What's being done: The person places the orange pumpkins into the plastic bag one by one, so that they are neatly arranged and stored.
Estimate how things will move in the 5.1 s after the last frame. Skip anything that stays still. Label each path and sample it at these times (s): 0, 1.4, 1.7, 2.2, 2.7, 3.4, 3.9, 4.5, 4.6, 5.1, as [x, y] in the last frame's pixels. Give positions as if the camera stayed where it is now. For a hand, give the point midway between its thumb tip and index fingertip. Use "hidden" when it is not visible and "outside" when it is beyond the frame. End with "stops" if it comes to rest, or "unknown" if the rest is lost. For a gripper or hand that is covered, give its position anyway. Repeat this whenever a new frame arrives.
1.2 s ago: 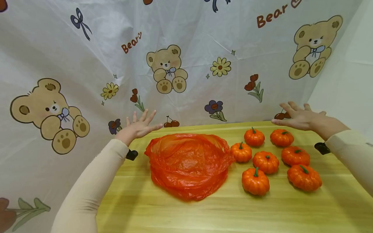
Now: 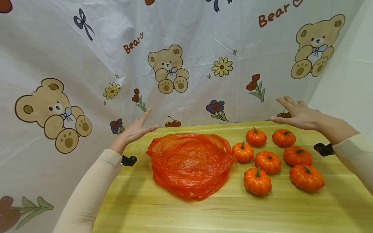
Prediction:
left hand: [155, 117] [158, 136] [158, 142] [159, 146] stops
right hand: [279, 107] [277, 123] [275, 130] [271, 142] [272, 151] [268, 157] [265, 165] [262, 174] [261, 176] [260, 183]

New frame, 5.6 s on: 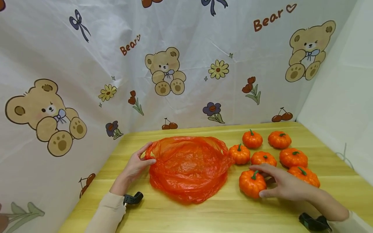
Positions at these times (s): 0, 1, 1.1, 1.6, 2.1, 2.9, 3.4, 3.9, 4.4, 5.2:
small orange pumpkin: [252, 184] [244, 164] [241, 160] [225, 152] [213, 141] [192, 137] [182, 137] [176, 144] [174, 147] [171, 148]
right hand: [257, 182] [248, 162] [245, 159] [229, 150] [218, 139] [196, 134] [185, 136] [178, 143] [175, 146] [173, 146]

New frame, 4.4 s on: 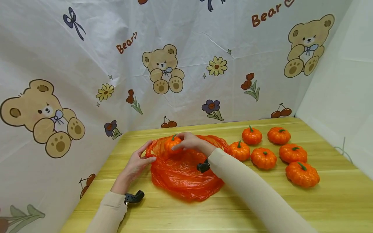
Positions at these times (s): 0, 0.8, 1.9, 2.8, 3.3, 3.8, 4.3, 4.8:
right hand: [174, 144] [173, 145] [174, 145] [180, 142] [186, 142] [193, 148] [206, 152] [221, 152]

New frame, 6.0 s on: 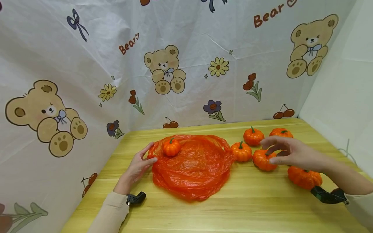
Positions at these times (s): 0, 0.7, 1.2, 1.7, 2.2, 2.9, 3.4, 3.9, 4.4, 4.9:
small orange pumpkin: [305, 177] [305, 177] [305, 177] [305, 177] [305, 177] [307, 180] [306, 179] [302, 175] [292, 162] [273, 154]
right hand: [268, 153] [289, 155] [298, 155] [306, 162] [308, 170] [310, 174] [311, 174] [307, 169] [296, 157] [281, 150]

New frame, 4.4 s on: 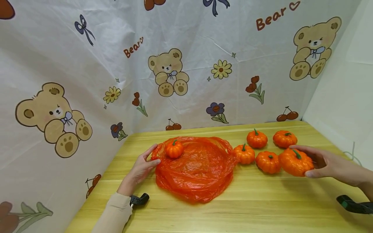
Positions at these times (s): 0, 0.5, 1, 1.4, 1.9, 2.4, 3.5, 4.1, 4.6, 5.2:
small orange pumpkin: [296, 162] [277, 154] [265, 148] [252, 142] [236, 139] [219, 135] [191, 133] [188, 139] [188, 145] [190, 146]
right hand: [300, 159] [284, 152] [270, 147] [256, 142] [240, 138] [223, 135] [194, 135] [191, 141] [192, 145] [193, 146]

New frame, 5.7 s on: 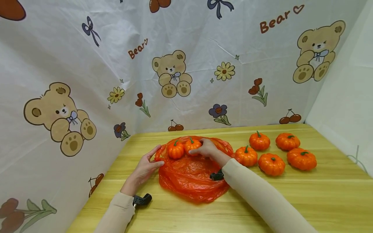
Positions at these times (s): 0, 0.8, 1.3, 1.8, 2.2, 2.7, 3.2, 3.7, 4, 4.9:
right hand: [196, 147] [197, 148] [200, 148] [198, 148] [200, 148] [210, 148] [222, 149] [239, 145] [252, 142] [276, 134]

